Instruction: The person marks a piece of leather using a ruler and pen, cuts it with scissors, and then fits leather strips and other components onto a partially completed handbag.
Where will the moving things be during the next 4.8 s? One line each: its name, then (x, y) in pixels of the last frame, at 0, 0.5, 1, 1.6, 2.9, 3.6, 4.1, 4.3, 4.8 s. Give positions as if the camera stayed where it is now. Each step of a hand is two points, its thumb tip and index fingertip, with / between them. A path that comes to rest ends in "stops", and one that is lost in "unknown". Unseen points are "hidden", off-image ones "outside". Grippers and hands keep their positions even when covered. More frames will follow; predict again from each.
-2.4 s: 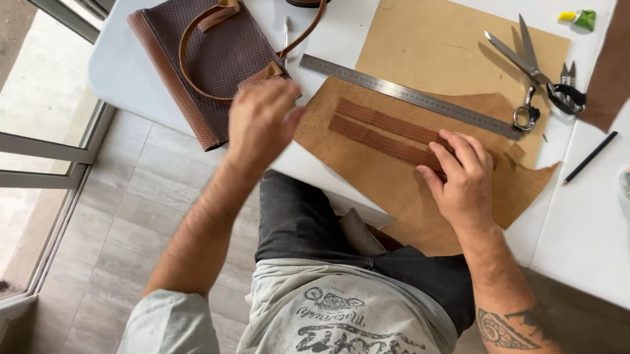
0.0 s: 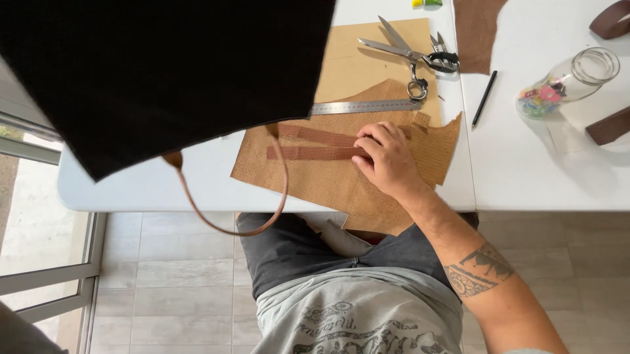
brown leather handbag with black lining: hidden hidden hidden (284, 111) (290, 118) (291, 125) stops
reddish-brown textured leather strip: (327, 153) (347, 159) (360, 162) (411, 136) (363, 166) (353, 173) (341, 165) (341, 171) (338, 166)
right hand: (356, 157)/(357, 148) (365, 156)/(366, 157) (392, 161)/(399, 151) (451, 120)/(480, 97) (386, 157)/(404, 129) (376, 156)/(394, 133) (377, 154)/(375, 152) (378, 147)/(376, 148) (371, 153)/(369, 153)

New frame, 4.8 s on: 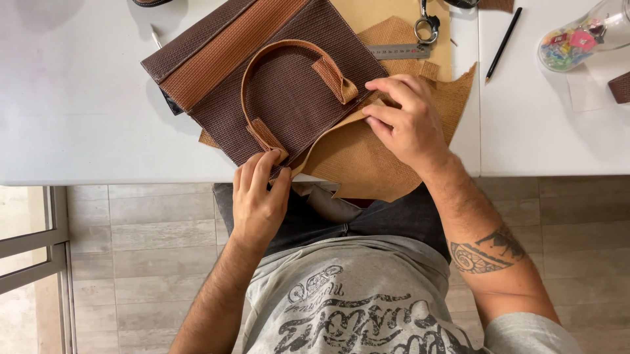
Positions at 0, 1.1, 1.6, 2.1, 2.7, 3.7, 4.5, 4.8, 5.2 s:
brown leather handbag with black lining: (266, 75) (266, 76) (267, 77) (267, 73) (260, 59) (228, 52) (232, 53) (232, 52) (239, 57)
reddish-brown textured leather strip: (331, 129) (334, 136) (334, 139) (333, 130) (311, 108) (259, 88) (249, 90) (250, 88) (264, 104)
left hand: (289, 168)/(285, 170) (314, 165)/(297, 164) (322, 172)/(300, 151) (291, 152)/(298, 147) (257, 123)/(268, 126) (184, 107)/(189, 106) (171, 102)/(164, 103) (169, 99)/(162, 106) (192, 111)/(185, 106)
right hand: (369, 111)/(368, 112) (357, 117)/(351, 112) (359, 117)/(354, 112) (358, 111)/(355, 109) (350, 82)/(351, 79) (321, 53)/(336, 63) (328, 53)/(343, 65) (335, 50)/(340, 56) (334, 73)/(341, 65)

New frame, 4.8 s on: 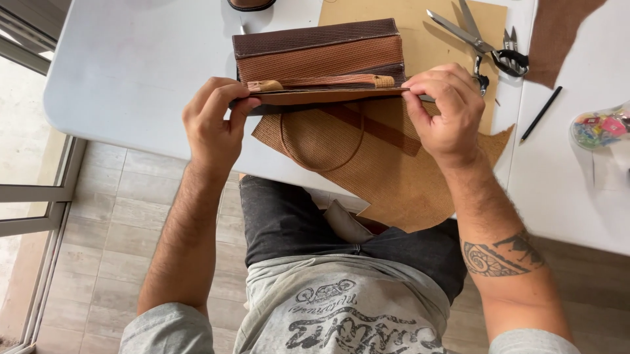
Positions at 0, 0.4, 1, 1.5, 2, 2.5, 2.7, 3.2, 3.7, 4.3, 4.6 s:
brown leather handbag with black lining: (320, 64) (321, 70) (321, 67) (321, 64) (318, 66) (324, 67) (327, 69) (332, 66) stops
reddish-brown textured leather strip: (325, 97) (330, 114) (328, 96) (319, 99) (317, 110) (344, 120) (338, 115) (330, 132) (347, 113) (347, 101) (346, 98)
left hand: (253, 90)/(246, 94) (267, 105)/(262, 100) (256, 83)/(255, 90) (259, 82)/(257, 87) (286, 94)/(273, 94) (281, 88)/(271, 92) (285, 90)/(274, 93) (292, 90)/(277, 90) (292, 88)/(278, 89) (279, 86)/(268, 90) (279, 88)/(267, 92)
right hand: (405, 83)/(409, 89) (397, 102)/(404, 97) (404, 88)/(405, 95) (376, 105)/(396, 80) (328, 104)/(335, 102) (369, 146)/(401, 133) (402, 139)/(418, 142) (320, 187)/(354, 151) (398, 129)/(404, 127) (416, 97)/(426, 102) (412, 92)/(424, 98)

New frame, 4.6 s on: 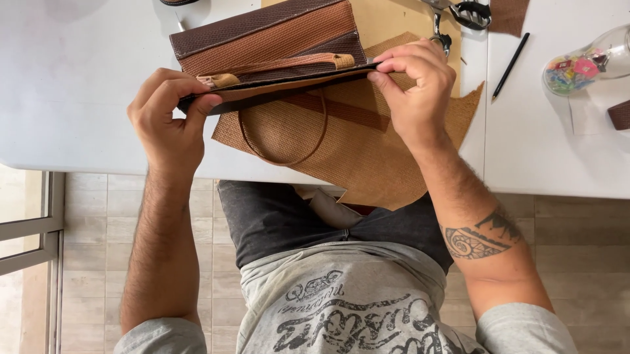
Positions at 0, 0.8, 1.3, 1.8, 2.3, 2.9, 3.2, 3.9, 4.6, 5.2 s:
brown leather handbag with black lining: (271, 53) (271, 56) (270, 57) (270, 56) (270, 61) (274, 74) (280, 83) (283, 84) (290, 78) (287, 50)
reddish-brown textured leather strip: (293, 86) (289, 91) (288, 90) (288, 80) (292, 95) (309, 120) hidden hidden hidden (303, 83)
left hand: (218, 87)/(206, 93) (219, 98)/(204, 102) (216, 98)/(202, 96) (203, 94)/(203, 95) (212, 113)/(211, 114) (241, 151)/(237, 150) (253, 164)/(250, 183) (262, 167)/(260, 181) (262, 164)/(262, 169) (208, 87)/(212, 93)
right hand: (365, 67)/(377, 72) (367, 65)/(385, 65) (363, 62)/(380, 57) (368, 55)/(369, 52) (370, 69)/(370, 67) (375, 81)/(377, 80) (384, 96)/(385, 95) (387, 105)/(387, 110) (389, 105)/(389, 108) (389, 57)/(393, 64)

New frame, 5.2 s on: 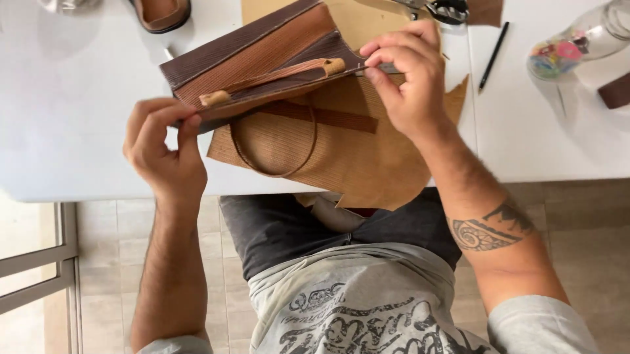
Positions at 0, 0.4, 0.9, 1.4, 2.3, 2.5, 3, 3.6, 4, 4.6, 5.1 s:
left hand: (189, 110)/(193, 115) (177, 111)/(189, 118) (203, 113)/(205, 112) (210, 110)/(208, 112) (210, 111)/(211, 112) (209, 112)/(212, 112) (213, 117)/(213, 117) (216, 124)/(216, 124) (215, 127)/(221, 136) (219, 132)/(217, 137) (225, 134)/(212, 141)
right hand: (362, 62)/(368, 68) (357, 54)/(359, 49) (358, 51)/(354, 63) (363, 48)/(352, 59) (358, 52)/(354, 58) (358, 50)/(354, 58) (356, 50)/(352, 59) (355, 51)/(353, 61) (354, 55)/(353, 62) (360, 54)/(359, 65) (364, 58)/(370, 56)

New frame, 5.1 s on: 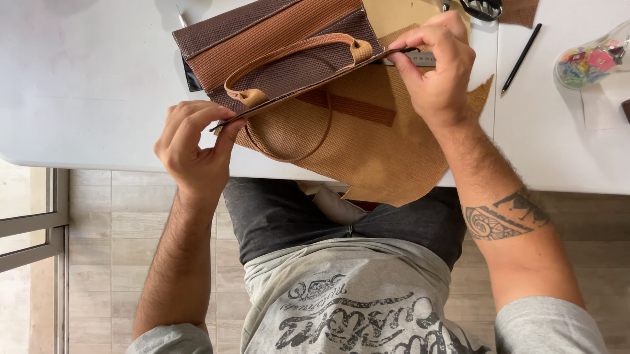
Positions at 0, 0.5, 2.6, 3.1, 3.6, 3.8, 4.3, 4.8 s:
brown leather handbag with black lining: (278, 53) (278, 54) (151, 47) (246, 62) (243, 59) (249, 62) stops
reddish-brown textured leather strip: (313, 87) (314, 88) (266, 1) (360, 70) (359, 63) stops
silver marking pen: (183, 20) (183, 20) (183, 20) (183, 20) (183, 20) (183, 20) (114, 8) outside
right hand: (394, 46)/(401, 44) (392, 47)/(399, 43) (286, 29)/(297, 25) (356, 130)/(352, 130) (351, 132)/(354, 124) (353, 134)/(363, 121) stops

